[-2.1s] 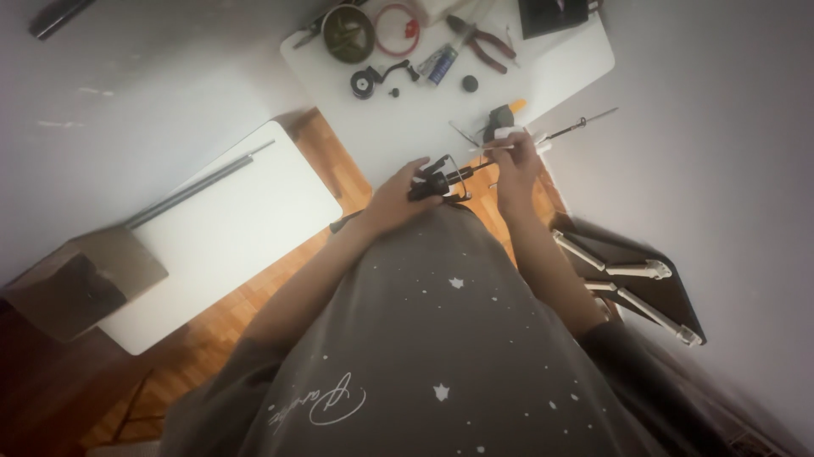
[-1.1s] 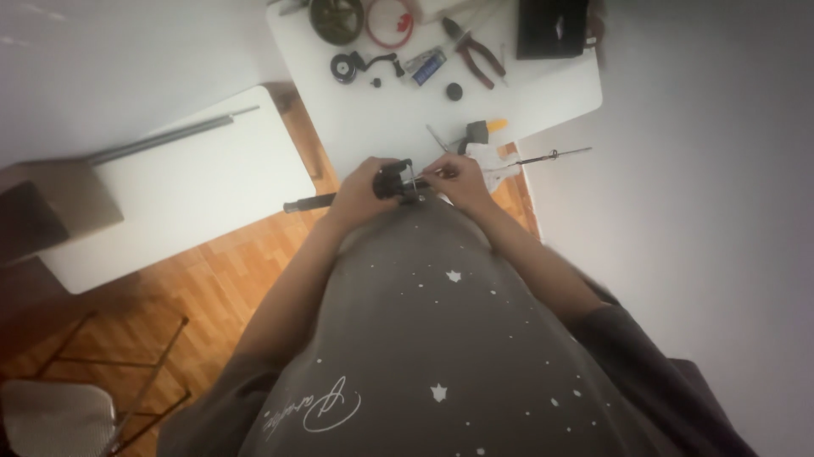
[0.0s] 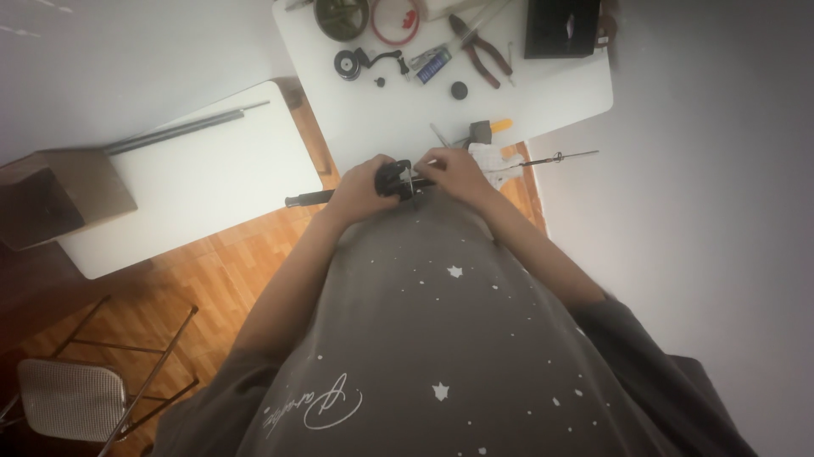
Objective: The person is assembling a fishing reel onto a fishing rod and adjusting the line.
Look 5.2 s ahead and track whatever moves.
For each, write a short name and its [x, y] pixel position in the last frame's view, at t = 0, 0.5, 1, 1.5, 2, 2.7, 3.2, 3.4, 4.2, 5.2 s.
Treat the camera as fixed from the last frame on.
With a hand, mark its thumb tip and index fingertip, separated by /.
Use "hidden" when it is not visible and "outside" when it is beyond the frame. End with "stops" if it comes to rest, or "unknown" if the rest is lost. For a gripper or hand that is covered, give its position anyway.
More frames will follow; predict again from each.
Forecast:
left hand: [396, 198]/[392, 165] [395, 196]/[392, 162] [395, 192]/[395, 150] [393, 185]/[389, 157] [392, 184]/[390, 158] [392, 180]/[391, 147] [386, 172]/[394, 160] [384, 163]/[391, 164] [392, 194]/[390, 172] [391, 177]/[388, 158]

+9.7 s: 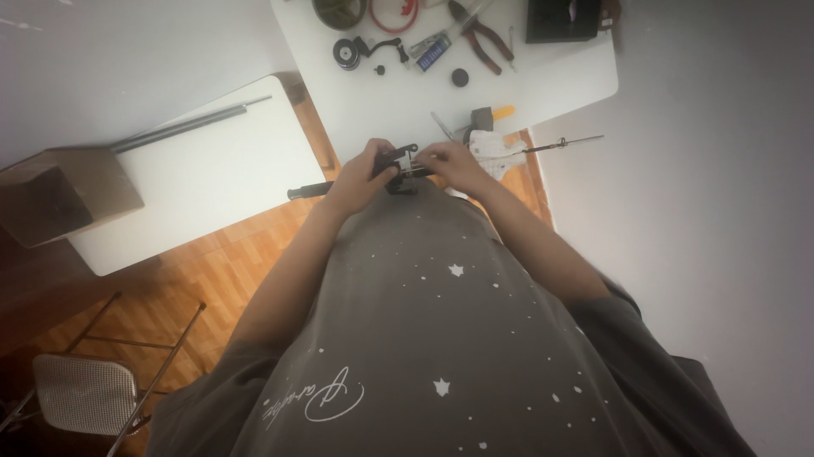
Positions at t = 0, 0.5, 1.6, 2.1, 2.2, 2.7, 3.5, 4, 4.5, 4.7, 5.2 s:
right hand: [419, 160]/[416, 162] [417, 167]/[416, 165] [414, 161]/[419, 162] [416, 166]/[420, 164] [416, 164]/[420, 163] [418, 162]/[422, 161] [422, 172]/[424, 169] [424, 173]/[426, 175] stops

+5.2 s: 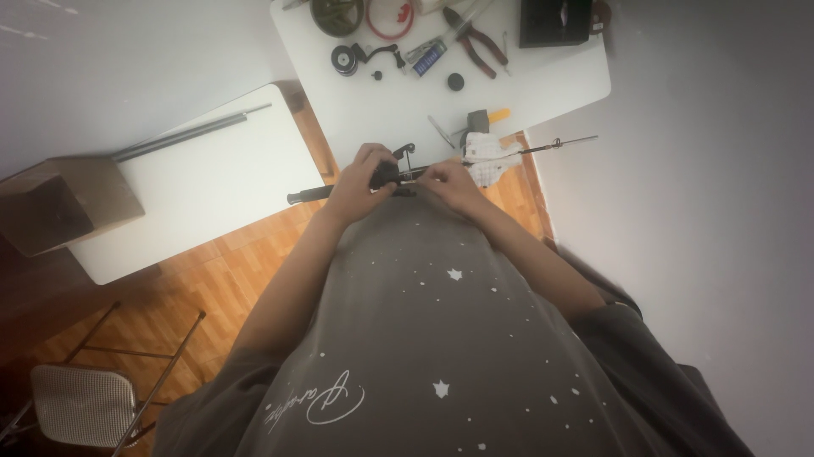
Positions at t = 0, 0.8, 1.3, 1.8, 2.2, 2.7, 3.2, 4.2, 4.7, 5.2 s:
thin cotton swab: [420, 180] [424, 166] [424, 163] [423, 163] [422, 163] [417, 172] [421, 165] [419, 177] stops
left hand: [393, 188]/[392, 164] [396, 192]/[390, 147] [393, 186]/[390, 150] [392, 187]/[389, 150] [392, 188]/[390, 151] [393, 189]/[390, 152] [394, 189]/[391, 153] [393, 188]/[390, 152] [394, 191]/[391, 151] [392, 193]/[389, 163]
right hand: [420, 181]/[423, 185] [416, 167]/[419, 166] [415, 166]/[417, 167] [412, 164]/[416, 164] [414, 166]/[418, 164] [415, 172]/[417, 174] [415, 165]/[415, 167] [421, 182]/[420, 187] stops

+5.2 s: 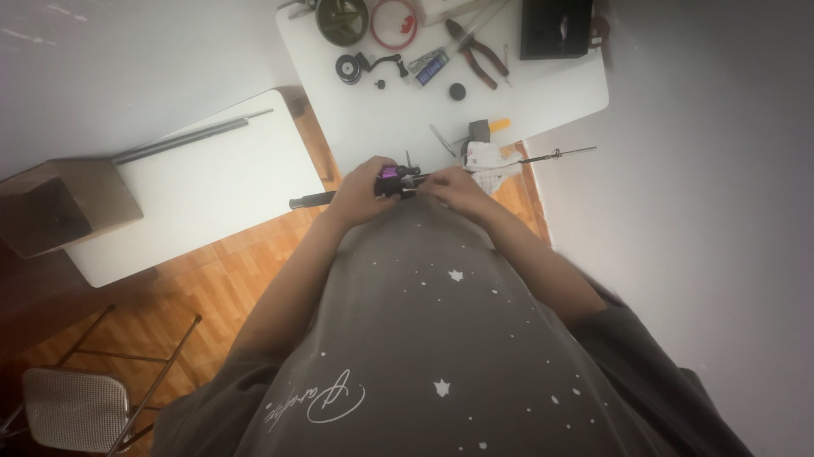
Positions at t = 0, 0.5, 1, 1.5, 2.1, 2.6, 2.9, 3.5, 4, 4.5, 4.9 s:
thin cotton swab: [420, 188] [425, 180] [425, 168] [423, 179] [421, 185] [418, 191] [418, 191] [424, 172] stops
right hand: [422, 189]/[421, 197] [418, 181]/[424, 183] [421, 169]/[422, 169] [420, 183]/[422, 181] [422, 186]/[423, 190] [423, 190]/[422, 194] [422, 192]/[425, 198] [417, 175]/[420, 174] stops

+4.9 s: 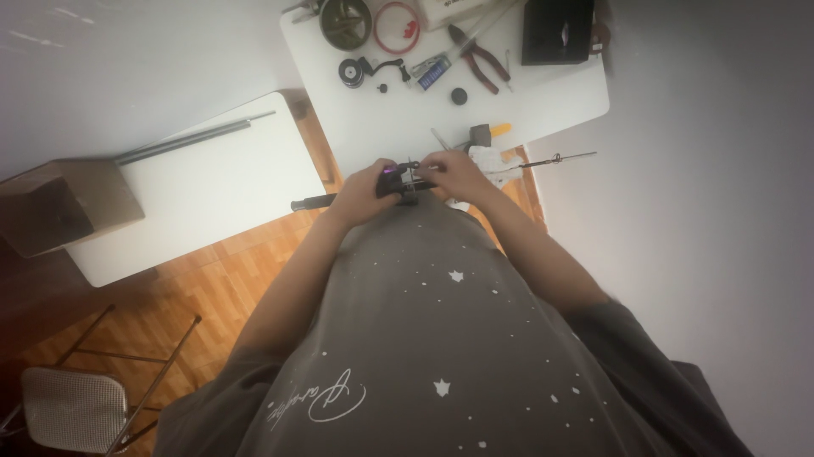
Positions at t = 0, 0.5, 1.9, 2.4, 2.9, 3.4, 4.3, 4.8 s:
thin cotton swab: [426, 169] [426, 175] [418, 185] [417, 191] [417, 192] [417, 192] [424, 171] [422, 177]
right hand: [419, 173]/[422, 173] [418, 175]/[416, 180] [422, 189]/[419, 195] [420, 191]/[422, 199] [420, 196]/[422, 201] [421, 195]/[423, 200] [416, 175]/[421, 175] [419, 177]/[416, 180]

